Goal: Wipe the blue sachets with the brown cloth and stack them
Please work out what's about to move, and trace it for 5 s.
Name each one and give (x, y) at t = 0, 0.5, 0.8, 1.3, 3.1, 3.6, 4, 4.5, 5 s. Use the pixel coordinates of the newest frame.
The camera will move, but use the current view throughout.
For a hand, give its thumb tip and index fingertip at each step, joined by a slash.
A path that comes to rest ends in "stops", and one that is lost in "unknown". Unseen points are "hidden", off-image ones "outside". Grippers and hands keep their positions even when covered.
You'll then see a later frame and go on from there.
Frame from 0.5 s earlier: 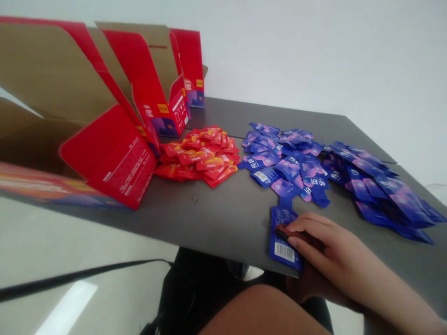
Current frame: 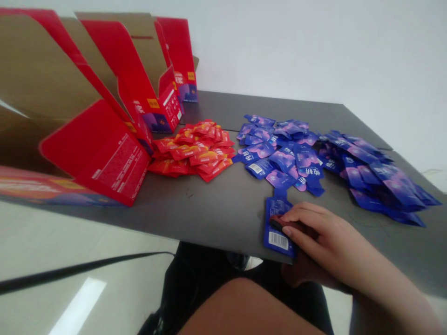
brown cloth: (304, 270) (307, 272) (310, 273) (319, 264) (345, 256) (345, 254) (338, 229) (325, 221) (336, 226)
blue sachet: (279, 226) (280, 220) (280, 217) (280, 232) (377, 165) hidden hidden hidden hidden

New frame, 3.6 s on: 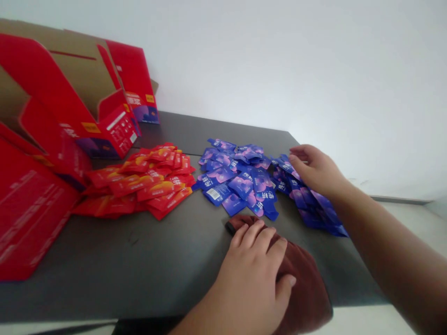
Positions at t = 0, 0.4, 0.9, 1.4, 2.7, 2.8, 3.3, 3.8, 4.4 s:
brown cloth: (297, 284) (290, 255) (281, 247) (287, 256) outside outside outside outside (271, 274)
blue sachet: hidden hidden (253, 145) (249, 142) (217, 208) (212, 207) (205, 208) (177, 210) (156, 225)
blue sachet: hidden hidden hidden hidden hidden hidden hidden (194, 242) (202, 218)
left hand: (295, 279)/(289, 242) (293, 273)/(287, 240) (283, 265)/(284, 240) (297, 269)/(274, 220) (207, 203)/(207, 208) (198, 201)/(204, 206) (211, 217)/(211, 199) (183, 218)/(174, 205) (156, 224)/(139, 196)

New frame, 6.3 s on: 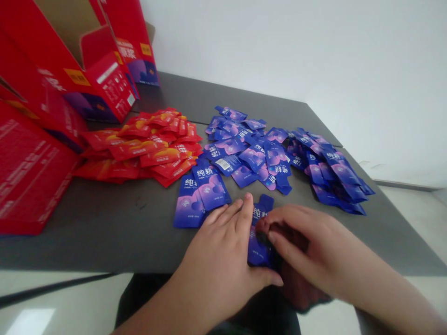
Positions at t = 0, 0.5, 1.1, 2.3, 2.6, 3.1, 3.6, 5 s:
brown cloth: (297, 274) (297, 267) (292, 268) (297, 295) (300, 277) (305, 259) (296, 260) (307, 248)
blue sachet: (258, 237) (259, 240) (257, 239) (264, 223) (260, 235) (259, 232) (257, 234) (255, 232)
blue sachet: (211, 188) (211, 188) (201, 172) (220, 177) stops
left hand: (275, 278)/(252, 199) (280, 285)/(254, 204) (235, 162)/(236, 157) (267, 254)/(259, 192) (268, 257)/(255, 191) (255, 244)/(252, 193) (255, 251)/(250, 190) (244, 236)/(248, 215)
right hand: (271, 233)/(263, 231) (264, 220)/(258, 221) (264, 212)/(255, 207) (267, 244)/(256, 241) (261, 225)/(254, 225) (276, 210)/(268, 206) (263, 217)/(259, 218) (299, 188)/(301, 186)

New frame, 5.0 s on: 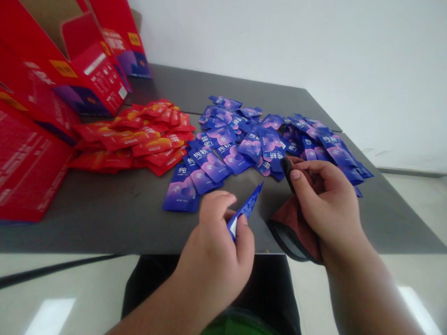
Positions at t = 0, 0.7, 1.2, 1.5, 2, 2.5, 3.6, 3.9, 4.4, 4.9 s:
brown cloth: (295, 225) (275, 264) (275, 259) (284, 239) (285, 249) (289, 245) (287, 227) (285, 223) (303, 227) (315, 216)
blue sachet: (244, 212) (246, 216) (244, 224) (252, 221) (247, 219) (251, 217) (253, 214) (250, 224) (273, 160) (353, 116)
left hand: (234, 218)/(236, 196) (240, 252)/(242, 185) (245, 242)/(243, 189) (260, 247)/(243, 193) (254, 237)/(249, 179) (259, 233)/(247, 180) (256, 243)/(254, 198) (242, 240)/(250, 221) (257, 167)/(264, 155) (297, 220)/(289, 181)
right hand: (290, 171)/(293, 168) (249, 230)/(241, 228) (245, 215)/(243, 218) (258, 189)/(254, 187) (260, 211)/(254, 204) (254, 200)/(251, 201) (260, 178)/(258, 179) (263, 175)/(259, 176) (355, 130)/(298, 138) (341, 100)/(345, 96)

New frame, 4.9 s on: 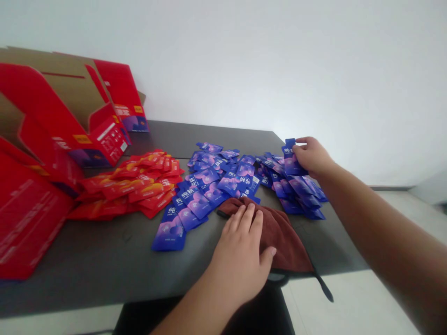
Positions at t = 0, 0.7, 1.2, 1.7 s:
brown cloth: (279, 240) (276, 239) (266, 222) (266, 227)
blue sachet: (293, 160) (279, 167) stops
blue sachet: (198, 203) (198, 203) (189, 200) (186, 212)
blue sachet: (188, 217) (188, 217) (185, 215) (176, 218)
left hand: (271, 247)/(261, 211) (274, 247)/(262, 212) (271, 246)/(268, 226) (183, 246)/(178, 219)
right hand: (290, 146)/(293, 142) (276, 154)/(275, 151) (178, 232)/(185, 200) (189, 231)/(192, 220)

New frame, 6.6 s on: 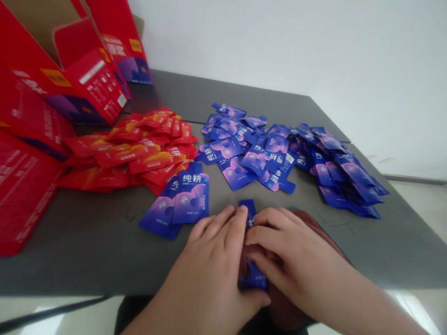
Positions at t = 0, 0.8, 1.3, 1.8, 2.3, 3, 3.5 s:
brown cloth: (290, 279) (294, 292) (295, 264) (295, 291) (305, 252) (287, 299) (290, 278)
blue sachet: (250, 251) (251, 245) (257, 253) (255, 251) (266, 229) (249, 227) (243, 241)
left hand: (249, 276)/(249, 212) (245, 271)/(244, 210) (255, 284)/(242, 209) (253, 281)/(244, 210) (255, 274)/(274, 245) (249, 277)/(247, 196) (252, 262)/(237, 200)
right hand: (250, 248)/(242, 250) (267, 281)/(253, 286) (264, 213)/(253, 211) (262, 252)/(248, 256) (290, 199)/(284, 191) (252, 261)/(239, 263) (246, 222)/(239, 224)

